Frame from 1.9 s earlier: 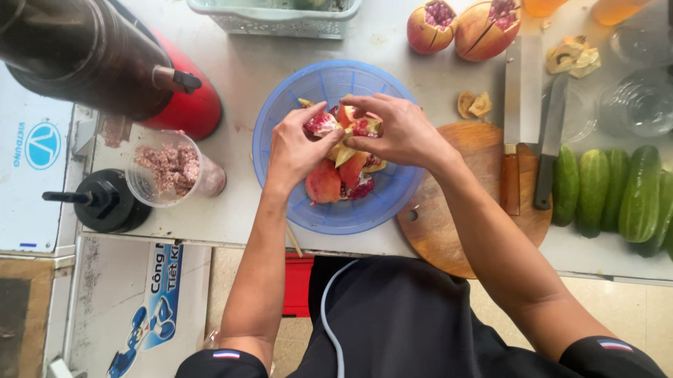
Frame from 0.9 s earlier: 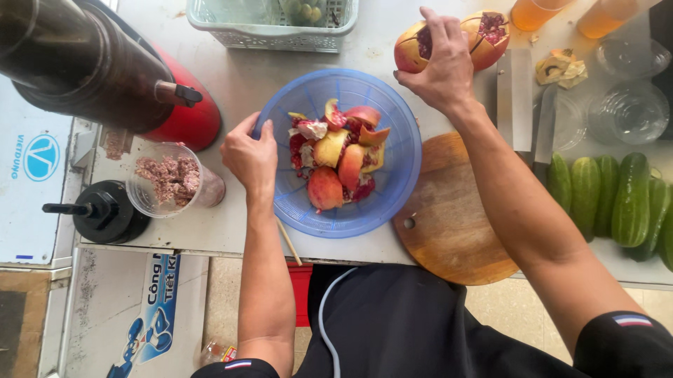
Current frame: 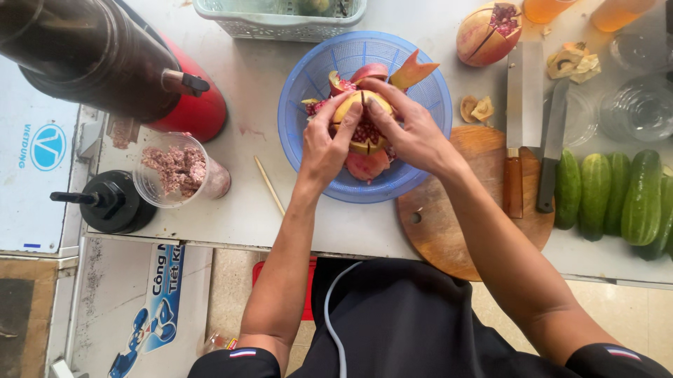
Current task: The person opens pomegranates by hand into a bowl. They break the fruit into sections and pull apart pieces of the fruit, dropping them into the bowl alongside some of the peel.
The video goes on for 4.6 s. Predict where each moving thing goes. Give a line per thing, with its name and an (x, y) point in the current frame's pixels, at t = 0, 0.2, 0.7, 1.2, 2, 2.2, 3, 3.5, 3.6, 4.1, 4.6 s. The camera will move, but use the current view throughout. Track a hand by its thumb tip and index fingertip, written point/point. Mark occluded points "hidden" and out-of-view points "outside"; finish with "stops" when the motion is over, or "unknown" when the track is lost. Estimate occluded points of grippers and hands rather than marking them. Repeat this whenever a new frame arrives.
scored pomegranate: (363, 119) (367, 119) (361, 125) (368, 116) (357, 137) (357, 135) (349, 145) (363, 124) (363, 120) (365, 120) (345, 119)
left hand: (351, 103)/(351, 91) (345, 91)/(359, 102) (320, 84)/(351, 100) (344, 94)/(357, 98) (363, 112)/(374, 117) (348, 98)/(367, 97) (312, 86)/(340, 89) (334, 87)/(358, 90) (345, 89)/(366, 97) (341, 93)/(362, 100) (308, 92)/(343, 90)
right hand: (367, 104)/(361, 77) (352, 112)/(357, 93) (376, 88)/(367, 96) (395, 80)/(371, 87) (373, 94)/(369, 103) (383, 79)/(365, 94) (371, 96)/(382, 70) (381, 91)/(365, 94) (373, 94)/(366, 89) (379, 94)/(371, 87) (383, 91)/(405, 71)

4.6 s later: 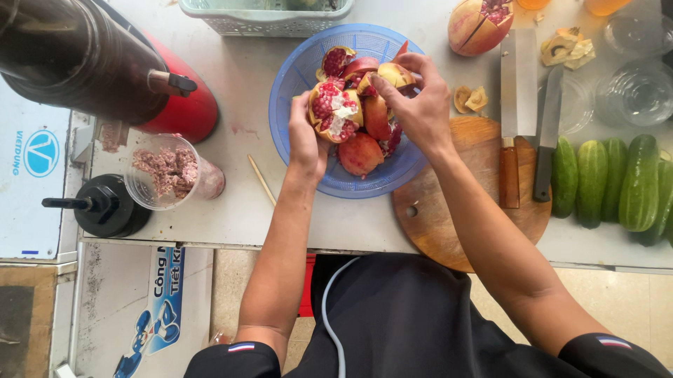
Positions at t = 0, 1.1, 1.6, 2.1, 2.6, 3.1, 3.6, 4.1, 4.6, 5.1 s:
scored pomegranate: (336, 110) (355, 119) (329, 122) (355, 112) (354, 106) (355, 111) (345, 111) (346, 110) (353, 114) (353, 108)
left hand: (300, 85)/(336, 82) (330, 95)/(343, 119) (303, 98)/(335, 108) (345, 94)/(348, 105) (348, 92)/(341, 90) (332, 92)/(345, 91) (352, 84)/(337, 98) (349, 83)/(342, 99) (349, 85)/(348, 96) (348, 83)/(342, 95)
right hand: (376, 81)/(398, 61) (377, 85)/(360, 95) (401, 81)/(383, 86) (368, 84)/(372, 105) (364, 89)/(369, 79) (378, 87)/(364, 95) (373, 121)/(356, 93) (366, 123)/(356, 95) (373, 121)/(359, 99) (368, 127)/(353, 96)

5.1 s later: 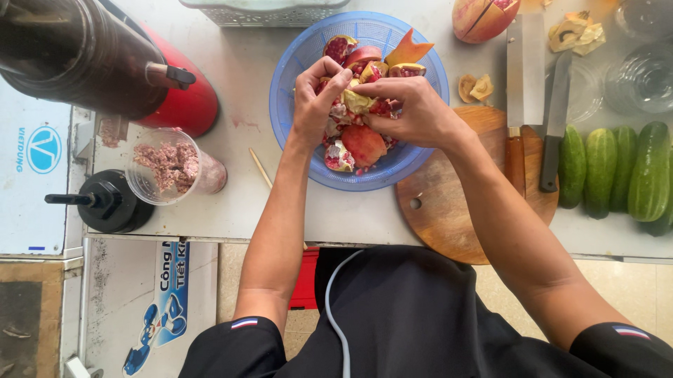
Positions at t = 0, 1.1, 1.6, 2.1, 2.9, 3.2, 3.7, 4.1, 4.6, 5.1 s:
scored pomegranate: (352, 99) (354, 94) (357, 95) (363, 97) (361, 105) (365, 104) (374, 108) (371, 108) (357, 119) (335, 82)
left hand: (346, 73)/(341, 86) (321, 51)/(333, 75) (339, 58)/(347, 82) (338, 57)/(348, 83) (376, 113)/(367, 90) (381, 104)/(364, 92) (363, 111)/(368, 89) (371, 108)/(370, 91) (361, 125)/(367, 101) (344, 87)/(334, 47)
right hand: (367, 117)/(352, 86) (364, 119)/(361, 82) (367, 101)/(367, 71) (383, 101)/(372, 69) (380, 106)/(376, 86) (384, 102)/(381, 78) (389, 102)/(381, 82) (388, 117)/(376, 75) (411, 97)/(406, 74) (392, 127)/(387, 104)

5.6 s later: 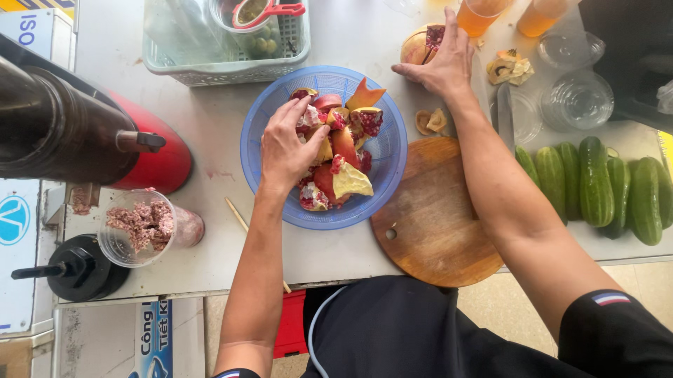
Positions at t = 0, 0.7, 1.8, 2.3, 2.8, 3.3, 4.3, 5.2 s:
scored pomegranate: (427, 50) (337, 114) (305, 135) (308, 139) (307, 140) (312, 135) (312, 141) (336, 133)
left hand: (326, 128)/(307, 94) (344, 107)/(329, 88) (311, 116)/(298, 98) (294, 115)/(301, 101) (263, 117)/(294, 105) (261, 114)/(282, 105) (244, 136)/(246, 133) (285, 151)/(277, 149)
right hand: (398, 68)/(450, 9) (330, 161)/(383, 59) (310, 122)/(315, 90) (306, 119)/(312, 94) (330, 99)/(317, 90) (370, 88)/(343, 90) (365, 89)/(366, 90) (364, 94)/(330, 100)

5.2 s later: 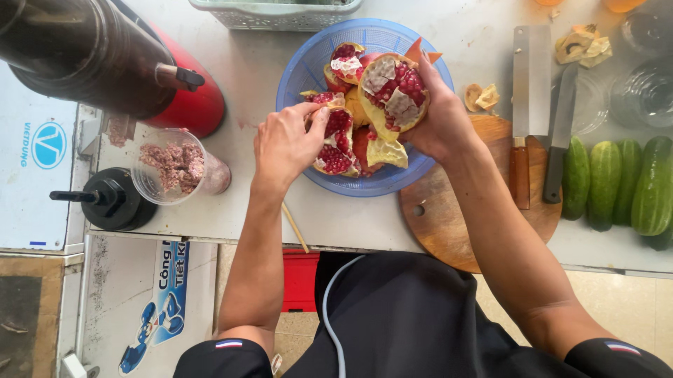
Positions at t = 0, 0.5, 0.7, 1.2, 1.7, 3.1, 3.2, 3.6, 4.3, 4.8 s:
scored pomegranate: (391, 94) (382, 101) (383, 100) (392, 96) (421, 80) (325, 145) (332, 141) (349, 106) (356, 115) (354, 104)
left hand: (326, 112)/(317, 110) (369, 54)/(379, 70) (371, 59)/(379, 77) (353, 68)/(382, 71) (293, 41)/(325, 58) (267, 76)/(278, 74) (282, 80)/(289, 79) (328, 72)/(352, 91) (345, 86)/(359, 80) (323, 77)/(346, 80)
right hand: (422, 59)/(382, 62) (396, 60)/(369, 75) (388, 70)/(374, 77) (421, 55)/(396, 64) (444, 44)/(414, 46) (304, 134)/(321, 99) (319, 119)/(330, 90) (367, 75)/(350, 70) (358, 85)/(355, 79) (384, 67)/(361, 70)

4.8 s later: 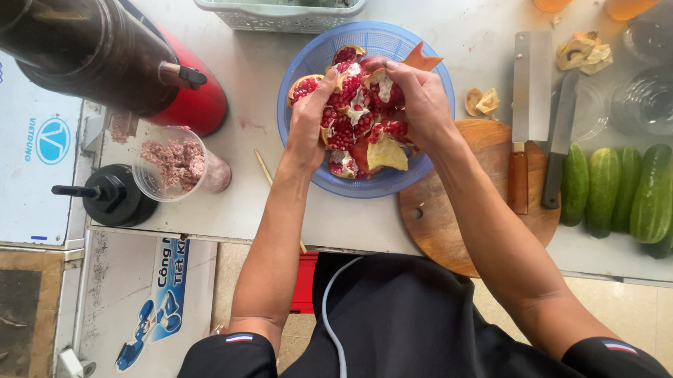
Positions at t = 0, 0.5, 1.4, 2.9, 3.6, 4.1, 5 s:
scored pomegranate: (357, 102) (320, 107) (336, 110) (318, 101) (297, 93) (327, 87) (333, 89)
left hand: (328, 75)/(351, 78) (286, 75)/(317, 75) (302, 68)/(341, 83) (288, 79)/(322, 76) (279, 75)/(290, 69) (315, 65)/(324, 65) (320, 69)/(328, 65)
right hand: (388, 65)/(365, 68) (385, 48)/(391, 33) (363, 53)/(370, 32) (413, 46)/(390, 49) (320, 160)/(312, 137) (359, 84)/(360, 81) (366, 80)/(363, 64)

